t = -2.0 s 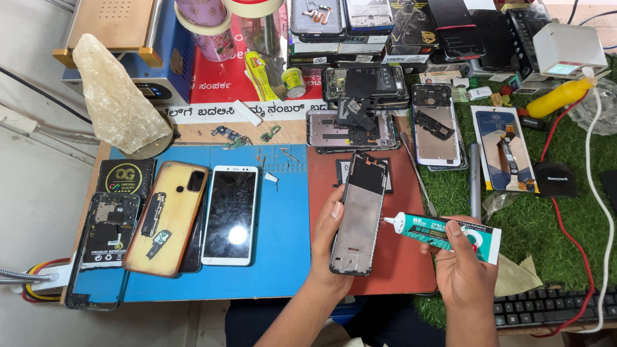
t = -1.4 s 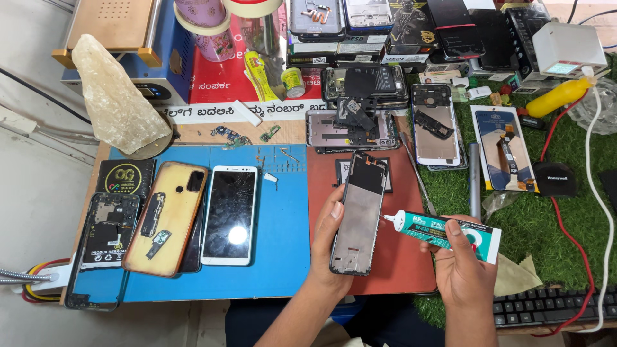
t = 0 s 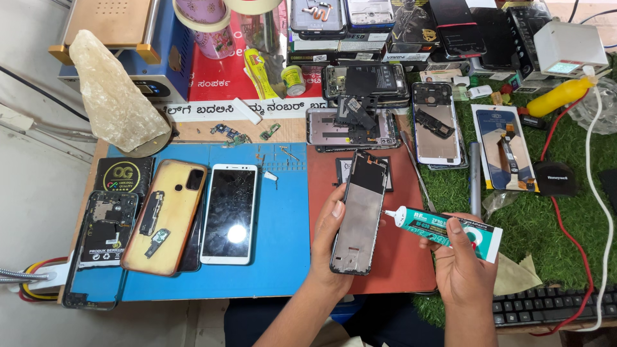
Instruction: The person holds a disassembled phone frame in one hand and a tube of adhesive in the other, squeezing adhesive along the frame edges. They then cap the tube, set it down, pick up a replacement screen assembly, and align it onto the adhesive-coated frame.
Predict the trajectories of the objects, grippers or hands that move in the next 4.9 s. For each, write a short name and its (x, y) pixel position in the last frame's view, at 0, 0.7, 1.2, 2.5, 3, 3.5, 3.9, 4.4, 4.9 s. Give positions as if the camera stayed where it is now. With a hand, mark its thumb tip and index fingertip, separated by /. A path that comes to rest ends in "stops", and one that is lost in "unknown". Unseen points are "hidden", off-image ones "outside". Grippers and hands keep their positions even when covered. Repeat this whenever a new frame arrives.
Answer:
teal and white adhesive tube: (447, 230) (447, 230) (448, 229) (448, 227) (448, 226) (448, 226) (448, 224) (457, 223) (454, 214)
right hand: (455, 223)/(451, 216) (455, 222)/(451, 216) (456, 221)/(451, 216) (456, 219)/(450, 214) (455, 218)/(451, 214) (455, 217)/(451, 214) (456, 217)/(452, 212) (468, 216)/(465, 211) (464, 205)/(459, 200)

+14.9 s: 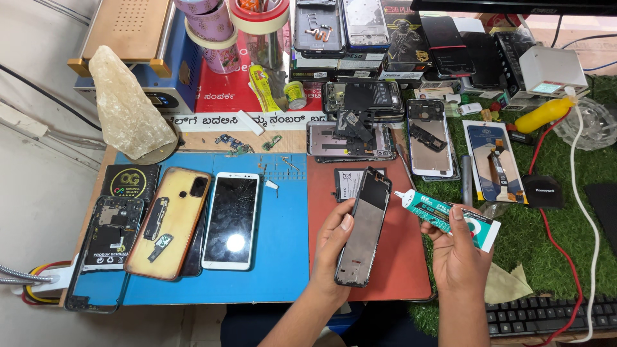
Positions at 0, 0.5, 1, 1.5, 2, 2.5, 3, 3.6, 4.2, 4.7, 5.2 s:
left hand: (347, 218)/(360, 201) (348, 218)/(361, 203) (348, 218)/(362, 202) (349, 218)/(363, 202) (349, 218)/(363, 202) (351, 219)/(365, 204) (351, 219)/(365, 204) (352, 221)/(364, 205) (354, 223)/(365, 206) stops

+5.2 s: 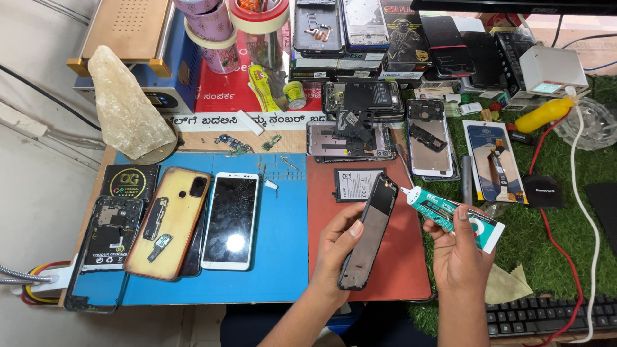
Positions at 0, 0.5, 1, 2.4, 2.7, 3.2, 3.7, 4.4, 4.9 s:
disassembled phone frame: (368, 231) (370, 232) (369, 232) (367, 231) (355, 228) (351, 229) (352, 228) (353, 232) (353, 233)
teal and white adhesive tube: (454, 218) (456, 218) (454, 217) (459, 221) (470, 224) (480, 224) (494, 245) (468, 235) (468, 235)
left hand: (358, 225)/(368, 206) (361, 226)/(370, 207) (359, 226)/(369, 207) (356, 225)/(366, 205) (332, 215)/(356, 199) (323, 213)/(347, 195) (323, 213)/(347, 195) (323, 212)/(350, 195) (316, 209)/(351, 198)
right hand: (463, 210)/(462, 207) (464, 211)/(463, 207) (462, 211)/(461, 208) (468, 215)/(466, 209) (491, 220)/(476, 216) (523, 230)/(486, 223) (535, 236)/(498, 240) (516, 231)/(478, 233) (516, 231)/(479, 233)

